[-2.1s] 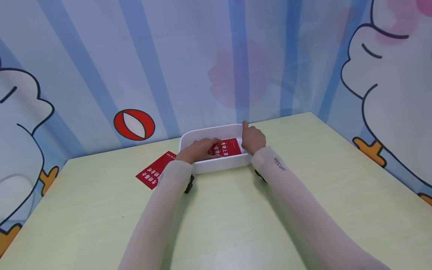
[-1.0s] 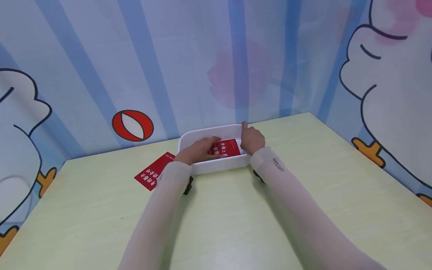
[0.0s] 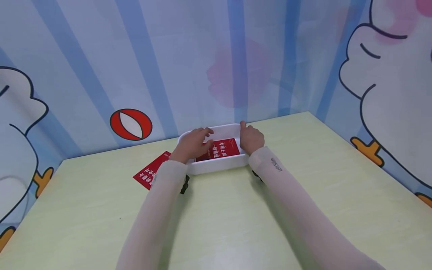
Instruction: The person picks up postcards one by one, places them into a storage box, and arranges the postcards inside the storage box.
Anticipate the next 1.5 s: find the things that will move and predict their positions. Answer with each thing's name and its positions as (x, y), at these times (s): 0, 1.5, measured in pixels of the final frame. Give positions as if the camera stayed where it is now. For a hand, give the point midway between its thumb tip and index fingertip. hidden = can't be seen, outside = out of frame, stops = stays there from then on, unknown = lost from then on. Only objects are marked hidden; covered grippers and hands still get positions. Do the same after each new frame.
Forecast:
left hand: (212, 139) (177, 135)

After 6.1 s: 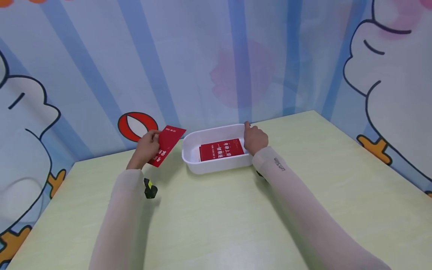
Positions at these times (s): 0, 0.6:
red postcard with a plain end: (164, 146) (180, 143)
left hand: (165, 134) (180, 132)

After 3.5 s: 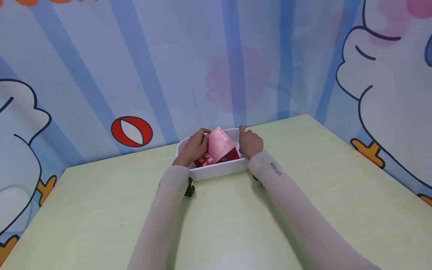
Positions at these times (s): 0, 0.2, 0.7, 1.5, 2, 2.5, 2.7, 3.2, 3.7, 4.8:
left hand: (210, 134) (212, 136) (217, 143) (220, 148) (221, 150) (221, 152) stops

